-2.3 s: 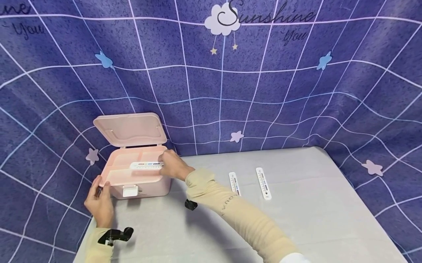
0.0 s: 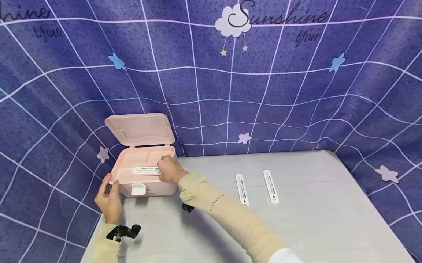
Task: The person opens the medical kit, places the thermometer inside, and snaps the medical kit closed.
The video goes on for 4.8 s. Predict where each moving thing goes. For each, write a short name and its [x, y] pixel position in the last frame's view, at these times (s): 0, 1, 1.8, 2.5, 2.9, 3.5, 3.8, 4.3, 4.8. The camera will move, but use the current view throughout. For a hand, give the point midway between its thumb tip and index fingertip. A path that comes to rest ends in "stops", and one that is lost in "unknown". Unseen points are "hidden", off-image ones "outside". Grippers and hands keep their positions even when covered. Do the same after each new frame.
right hand: [158, 173] [155, 171] [164, 163] [181, 170] [188, 171] [197, 172] [201, 172] [210, 175] [216, 179]

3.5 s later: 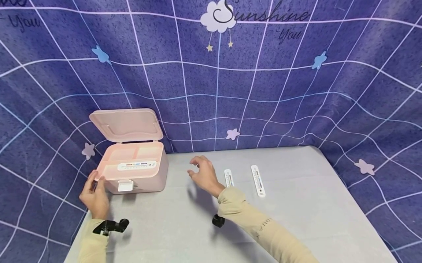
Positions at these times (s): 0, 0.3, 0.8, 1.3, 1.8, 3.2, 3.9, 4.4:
white thermometer: [229, 181] [229, 181] [229, 181] [229, 181] hidden [227, 186] [225, 187] [222, 186]
right hand: [185, 167] [189, 168] [198, 171] [204, 174] [213, 178] [226, 191] [228, 194] [228, 193]

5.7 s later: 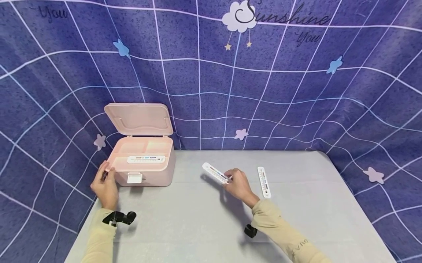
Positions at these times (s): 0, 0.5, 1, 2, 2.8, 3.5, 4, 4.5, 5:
white thermometer: [216, 174] [211, 169] [204, 167] [193, 162] [185, 159] [177, 158] [170, 156] [162, 157] [155, 158]
right hand: [220, 180] [215, 176] [209, 173] [198, 169] [190, 164] [183, 163] [176, 160] [170, 161] [162, 160]

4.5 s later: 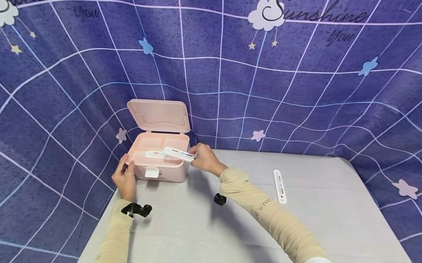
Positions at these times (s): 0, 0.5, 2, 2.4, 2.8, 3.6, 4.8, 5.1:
white thermometer: [179, 154] [172, 155] [163, 160] stops
right hand: [186, 159] [179, 157] [169, 163] stops

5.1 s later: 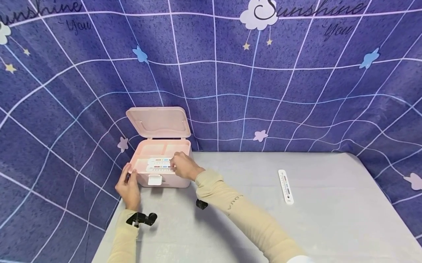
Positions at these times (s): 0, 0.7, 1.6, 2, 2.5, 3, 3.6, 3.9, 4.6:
right hand: [170, 169] [171, 166] [185, 169] [190, 172] [197, 174] [200, 177] [206, 179] [209, 181] [221, 184]

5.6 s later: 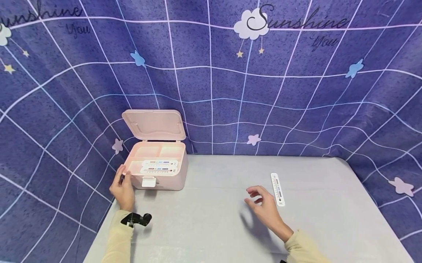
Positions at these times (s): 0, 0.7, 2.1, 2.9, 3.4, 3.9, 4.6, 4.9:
white thermometer: [278, 189] [278, 189] [278, 189] [274, 191] [269, 191] [262, 190] [254, 188] [248, 185]
right hand: [242, 196] [265, 196] [275, 195] [274, 199] [270, 200] [263, 198] [256, 196] [251, 193]

